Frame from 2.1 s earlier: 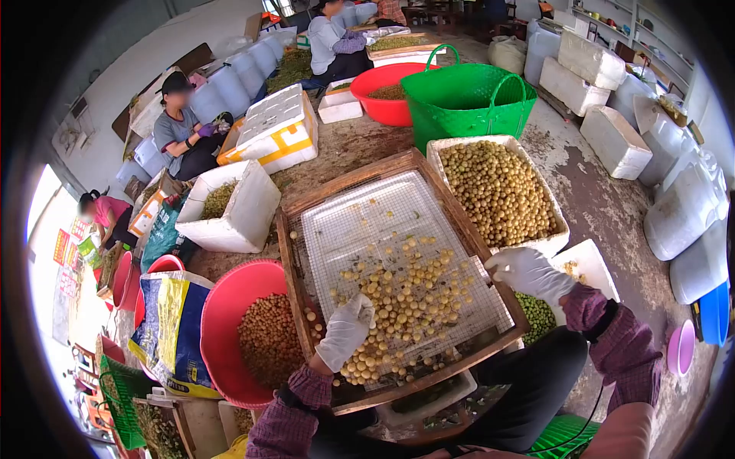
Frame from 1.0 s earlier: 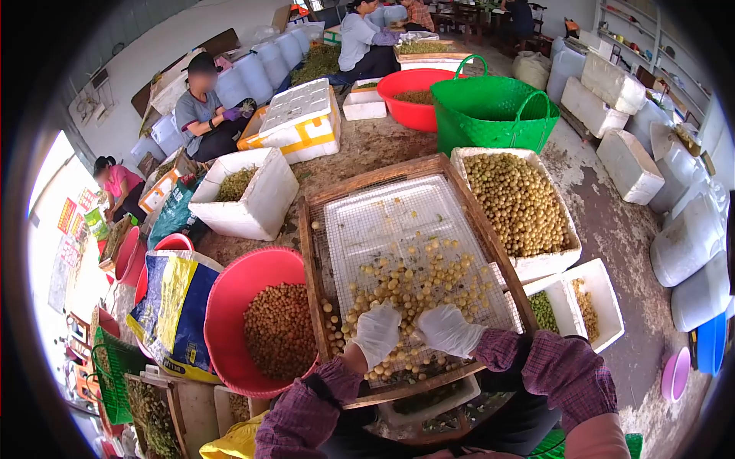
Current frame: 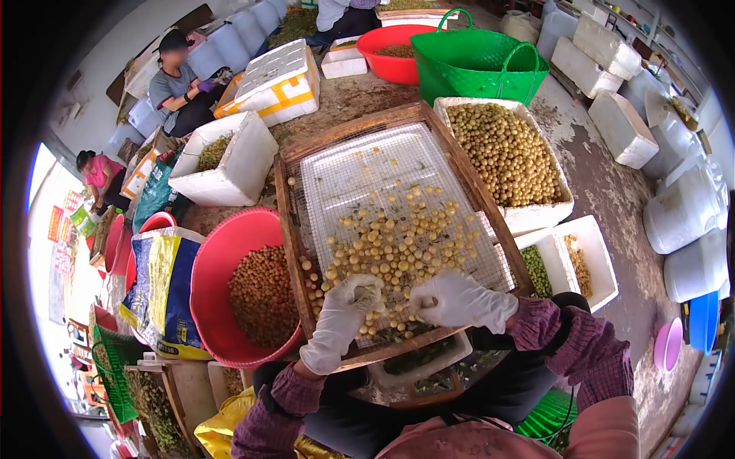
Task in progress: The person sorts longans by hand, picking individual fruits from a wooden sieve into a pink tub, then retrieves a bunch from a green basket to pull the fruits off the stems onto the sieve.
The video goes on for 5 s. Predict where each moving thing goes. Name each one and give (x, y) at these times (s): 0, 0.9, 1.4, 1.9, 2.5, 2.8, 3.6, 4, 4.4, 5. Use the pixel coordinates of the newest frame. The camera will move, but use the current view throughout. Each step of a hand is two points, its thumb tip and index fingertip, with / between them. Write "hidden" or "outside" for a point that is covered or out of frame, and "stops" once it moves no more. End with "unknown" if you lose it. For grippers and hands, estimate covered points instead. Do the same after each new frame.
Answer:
left hand: (379, 294)/(380, 286) (407, 371)/(416, 359) (383, 316)/(390, 302) (381, 321)/(375, 309) (361, 330)/(363, 320) (369, 312)/(374, 303) (398, 354)/(399, 344) (380, 244)/(378, 235) (387, 228)/(378, 226) (398, 361)/(404, 357)
right hand: (422, 312)/(419, 311) (416, 382)/(411, 371) (436, 347)/(434, 341) (431, 341)/(431, 337) (426, 341)/(426, 338) (427, 342)/(427, 341) (434, 383)/(432, 378) (422, 283)/(412, 274) (402, 227)/(398, 220) (383, 251)/(382, 244)

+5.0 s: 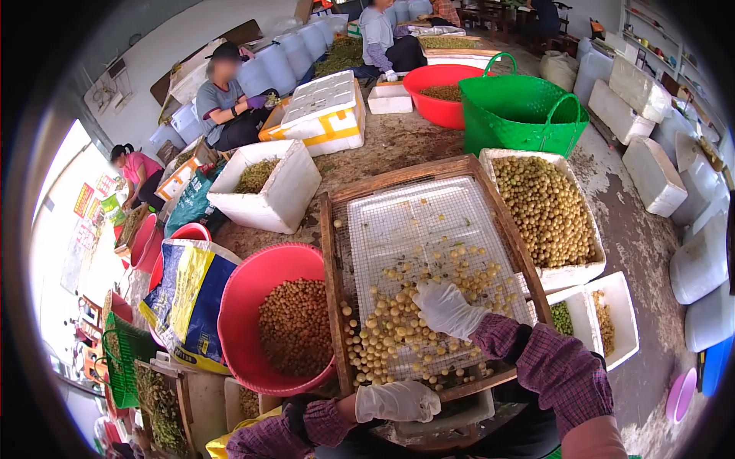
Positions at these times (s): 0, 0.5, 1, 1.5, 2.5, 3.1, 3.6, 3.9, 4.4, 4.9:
left hand: (428, 412)/(434, 409) (393, 341)/(389, 332) (380, 362)/(368, 353) (365, 369)/(366, 363) (400, 393)/(397, 387) (385, 344)/(391, 336) (398, 354)/(397, 339) (391, 340)/(389, 332) (392, 338)/(386, 332) (405, 377)/(410, 363)
right hand: (425, 307)/(425, 300) (432, 296)/(439, 294) (430, 395)/(431, 388) (406, 346)/(403, 343) (401, 342)/(402, 338) (443, 409)/(444, 404) (405, 348)/(404, 351) (427, 385)/(429, 385) (469, 375)/(468, 364) (439, 366)/(433, 331)

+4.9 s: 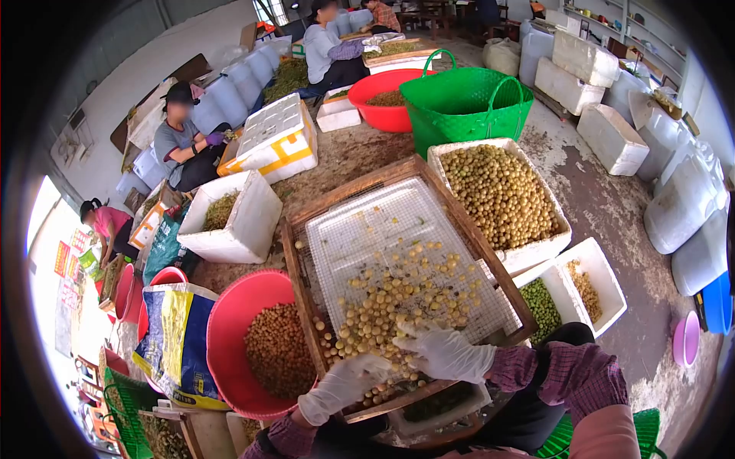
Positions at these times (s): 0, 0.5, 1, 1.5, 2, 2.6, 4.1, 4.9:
wooden-framed wire mesh sieve: (402, 283) (404, 286) (387, 284) (397, 299) (413, 321) (367, 353) (268, 348) (375, 279)
left hand: (381, 378)/(384, 364) (317, 342)/(323, 347) (265, 339)/(287, 334) (272, 371)/(289, 362) (277, 395)/(292, 384) (257, 450)/(268, 440) (260, 442)/(280, 443) (293, 339)/(302, 344)
right hand: (413, 362)/(400, 329) (479, 256)/(504, 273) (495, 230)/(490, 245) (521, 263)/(516, 264) (540, 279)/(541, 285) (479, 277)/(496, 289) (145, 286)/(172, 261) (480, 244)/(490, 248)

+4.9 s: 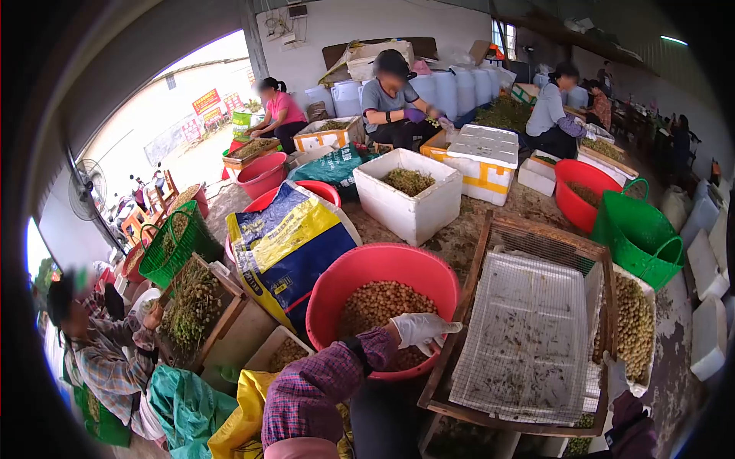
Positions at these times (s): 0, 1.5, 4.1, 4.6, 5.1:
left hand: (459, 326)/(449, 335) (377, 277)/(379, 276) unknown
right hand: (607, 351)/(608, 359) (613, 385)/(628, 368) unknown

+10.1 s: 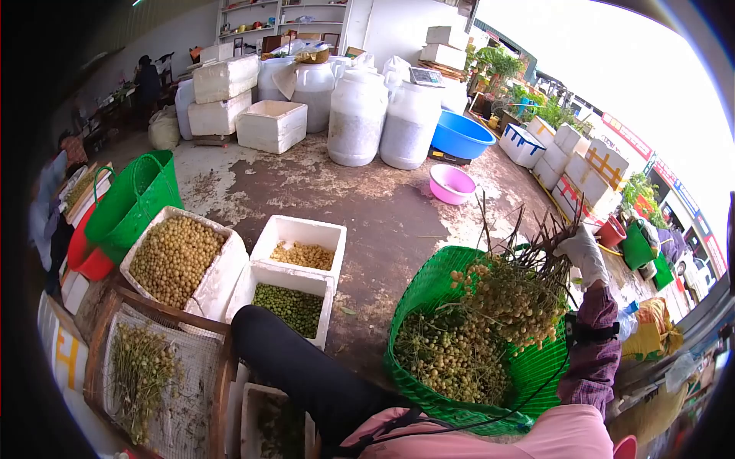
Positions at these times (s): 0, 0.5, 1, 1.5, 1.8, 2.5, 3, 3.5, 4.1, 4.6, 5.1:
large bunch of longans on stems: (519, 293) (525, 252) (486, 170) (99, 204) (117, 362) (132, 378) (120, 379) (124, 390) stops
single longan sprig: hidden hidden hidden hidden hidden hidden hidden (104, 351) (98, 349) (112, 343) (121, 350)
right hand: (556, 251)/(562, 238) (559, 194)/(566, 177) (500, 81)/(505, 57) unknown

